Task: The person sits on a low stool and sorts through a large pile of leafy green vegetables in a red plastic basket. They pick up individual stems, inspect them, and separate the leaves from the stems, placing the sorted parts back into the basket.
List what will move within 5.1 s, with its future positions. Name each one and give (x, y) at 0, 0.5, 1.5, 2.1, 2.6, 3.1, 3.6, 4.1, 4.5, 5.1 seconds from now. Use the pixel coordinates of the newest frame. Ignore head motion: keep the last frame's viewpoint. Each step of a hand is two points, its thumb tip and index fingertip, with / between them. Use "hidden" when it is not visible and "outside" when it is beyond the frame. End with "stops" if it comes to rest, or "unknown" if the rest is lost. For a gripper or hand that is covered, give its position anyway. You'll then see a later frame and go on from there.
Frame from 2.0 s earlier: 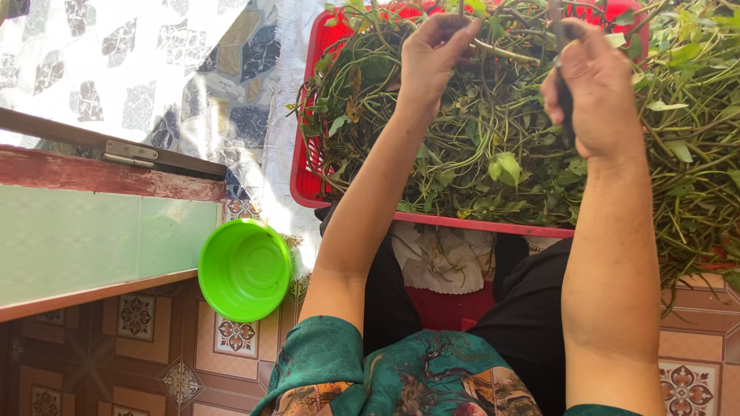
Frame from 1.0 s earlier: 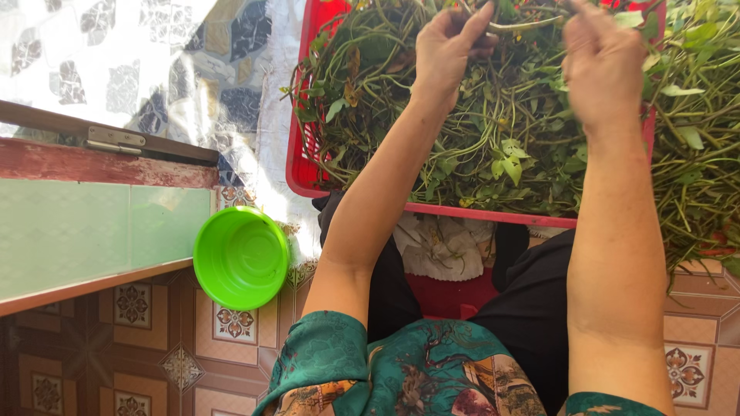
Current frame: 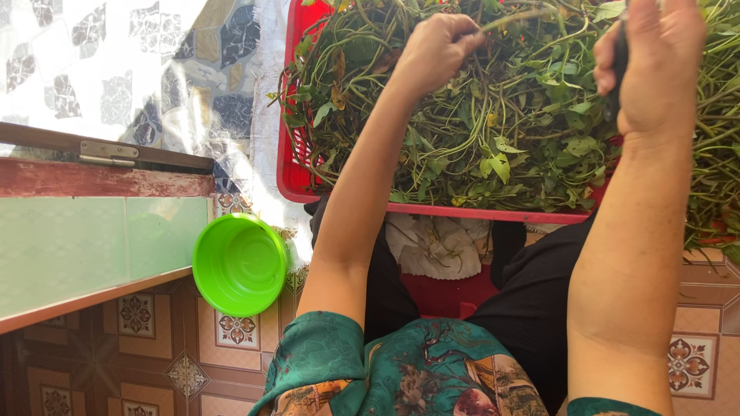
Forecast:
black-handled knife: (620, 52) (603, 23) (555, 34) (665, 14) (647, 10) (535, 13) (622, 6) (553, 16) outside outside
leafy green vine stem: (503, 21) outside (532, 18) hidden hidden hidden hidden hidden hidden hidden
long leafy vine stem: hidden hidden hidden (494, 15) (536, 14) (525, 2) outside (540, 44) outside outside
left hand: (476, 42)/(478, 44) (486, 20)/(498, 20) (515, 29)/(522, 17) (487, 38)/(487, 34) (497, 57)/(500, 35) (499, 35)/(499, 19) (491, 35)/(495, 19) (501, 68)/(513, 49) (486, 35)/(497, 24) (472, 28)/(487, 24)
right hand: outside (572, 26)/(582, 24) (568, 20)/(557, 38) outside outside/(638, 12) (543, 35)/outside outside/(609, 6) (553, 35)/outside (623, 11)/outside outside

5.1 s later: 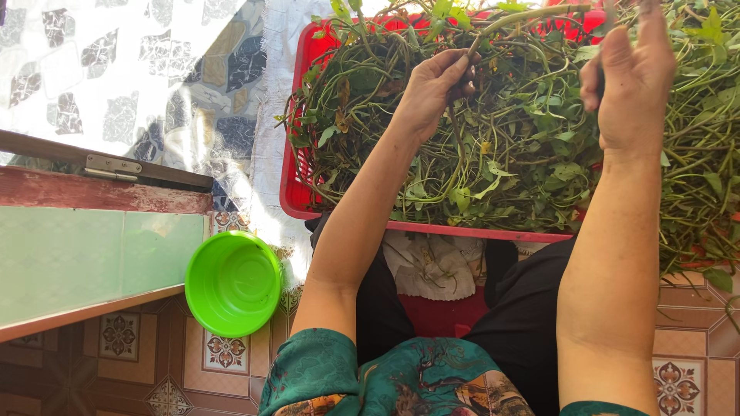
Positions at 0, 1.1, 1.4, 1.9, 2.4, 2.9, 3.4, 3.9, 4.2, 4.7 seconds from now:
black-handled knife: (607, 40) (548, 67) (517, 57) (552, 75) (542, 25) (589, 37) (513, 58) (588, 58) (619, 21) (591, 39)
long leafy vine stem: (499, 23) (441, 25) (480, 35) (461, 25) (505, 43) (503, 53) (494, 42) (510, 39) (506, 59) (503, 72)
left hand: (464, 60)/(478, 57) (430, 43)/(441, 42) (456, 55)/(471, 61) (451, 46)/(456, 41) (487, 64)/(490, 56) (485, 85)/(490, 82) (465, 54)/(465, 42) (483, 68)/(485, 68) (476, 94)/(478, 91) (478, 102)/(487, 111)
right hand: (615, 37)/outside (537, 73)/(540, 64) (508, 75)/(541, 11) (525, 65)/(543, 74) (534, 51)/(546, 18) (571, 40)/(584, 33) (526, 75)/(576, 18) (571, 59)/(584, 33) (615, 48)/(642, 24) (710, 23)/outside

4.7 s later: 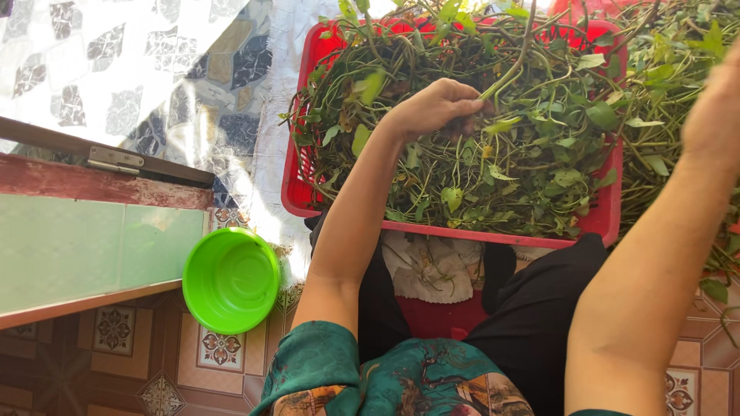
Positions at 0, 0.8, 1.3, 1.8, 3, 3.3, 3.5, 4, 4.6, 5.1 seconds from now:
black-handled knife: (595, 46) (552, 72) (711, 17) (525, 67) (653, 73) (593, 56) (551, 67) (595, 26) (580, 66) (543, 71)
long leafy vine stem: (506, 76) (498, 64) (498, 69) (494, 75) hidden hidden hidden hidden hidden hidden
vine stem with yellow leaf: hidden hidden hidden hidden hidden (475, 57) (500, 59) (519, 64) stops
left hand: (482, 105)/(490, 114) (472, 86)/(480, 78) (487, 87)/(489, 81) (487, 75)/(499, 83) (409, 119)/(407, 113) (446, 74)/(443, 71) (482, 67)/(480, 57) (487, 86)/(493, 87) (496, 73)/(507, 79) (503, 59)/(507, 70)
right hand: (711, 33)/(718, 1) (558, 67)/(555, 64) (655, 22)/(671, 21) (543, 62)/(516, 66) (703, 40)/(668, 51) (602, 45)/(587, 28) (531, 78)/(545, 39) (597, 42)/(601, 31) (607, 45)/(576, 35) (564, 60)/(543, 86)

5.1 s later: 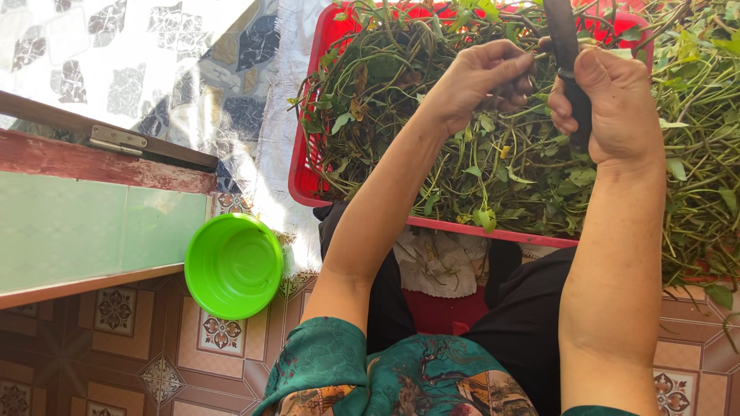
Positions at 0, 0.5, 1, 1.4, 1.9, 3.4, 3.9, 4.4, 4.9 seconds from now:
black-handled knife: (568, 67) (687, 56) (599, 49) (662, 16) (547, 51) (595, 68) (577, 64) (649, 54) (594, 59)
vine stem with yellow leaf: (538, 55) (534, 49) (546, 44) (560, 63) (545, 55) (482, 74) (542, 66) (597, 61) (556, 62)
left hand: (524, 54)/(527, 65) (511, 80)/(522, 73) (509, 58)/(513, 45) (523, 81)/(526, 84) (519, 62)/(529, 70) (488, 41)/(493, 39) (518, 61)/(530, 46) (520, 108)/(519, 110) (543, 72)/(541, 48)
right hand: (593, 57)/(566, 83) (739, 53)/(676, 88) (598, 58)/(635, 5) (656, 46)/(677, 28) (581, 68)/(596, 43) (555, 77)/(562, 67) (545, 77)/(546, 78) (620, 52)/(625, 61) (556, 60)/(564, 64)

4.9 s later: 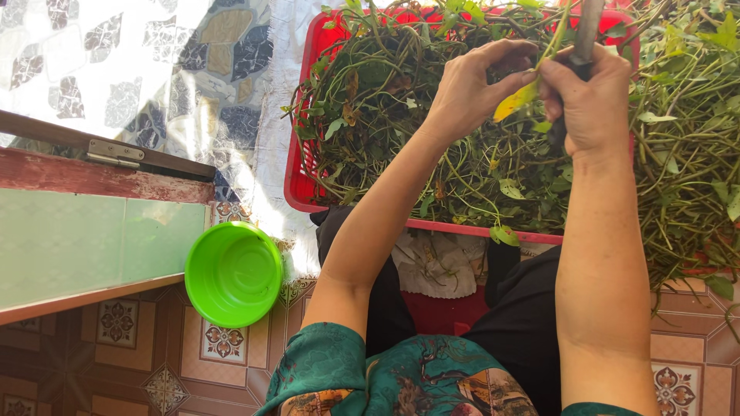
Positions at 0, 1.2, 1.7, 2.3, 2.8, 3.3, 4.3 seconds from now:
black-handled knife: (580, 60) (649, 76) (665, 65) (680, 33) (703, 89) (680, 77) (633, 76)
tangled bunch of vines: hidden (512, 45) (498, 41) (537, 48) (512, 48) (491, 68) hidden
left hand: (531, 75)/(529, 51) (527, 88)/(534, 28) (495, 83)/(512, 35) (519, 4)/(514, 0) (493, 16)/outside (529, 69)/(535, 40) (533, 44)/(535, 36)
right hand: (543, 62)/(551, 66) (705, 38)/(655, 42) (686, 24)/(660, 32) (672, 32)/(654, 40) (732, 51)/(713, 55) (707, 39)/(696, 32) (642, 58)/(654, 6)

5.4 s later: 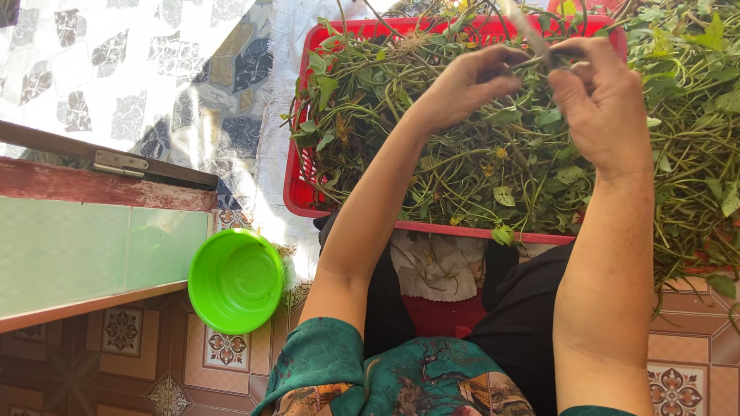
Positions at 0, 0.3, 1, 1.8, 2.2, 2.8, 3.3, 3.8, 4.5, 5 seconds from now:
black-handled knife: (541, 52) (689, 59) (558, 74) (567, 93) (563, 98) (569, 38) (688, 10) (504, 81) (571, 67) (530, 47)
thick green vine stem: (530, 62) (566, 48) (523, 36) (527, 43) (522, 43) (524, 44) hidden hidden hidden hidden
leafy green vine stem: hidden hidden hidden hidden hidden hidden (567, 76) (511, 87) (523, 47) (519, 62)
left hand: (515, 83)/(527, 61) (495, 73)/(498, 60) (494, 46)/(497, 25) (505, 94)/(500, 77) (518, 112)/(515, 103) (457, 112)/(466, 83) (530, 105)/(529, 108) (498, 88)/(508, 97) (491, 54)/(489, 57) (503, 66)/(506, 57)
right hand: (546, 73)/(556, 58) (703, 38)/(693, 36) (568, 60)/(559, 34) (560, 59)/(553, 77) (553, 61)/(545, 74) (565, 52)/(573, 58) (694, 39)/(688, 41) (527, 92)/(539, 72) (567, 60)/(567, 65) (546, 70)/(558, 36)

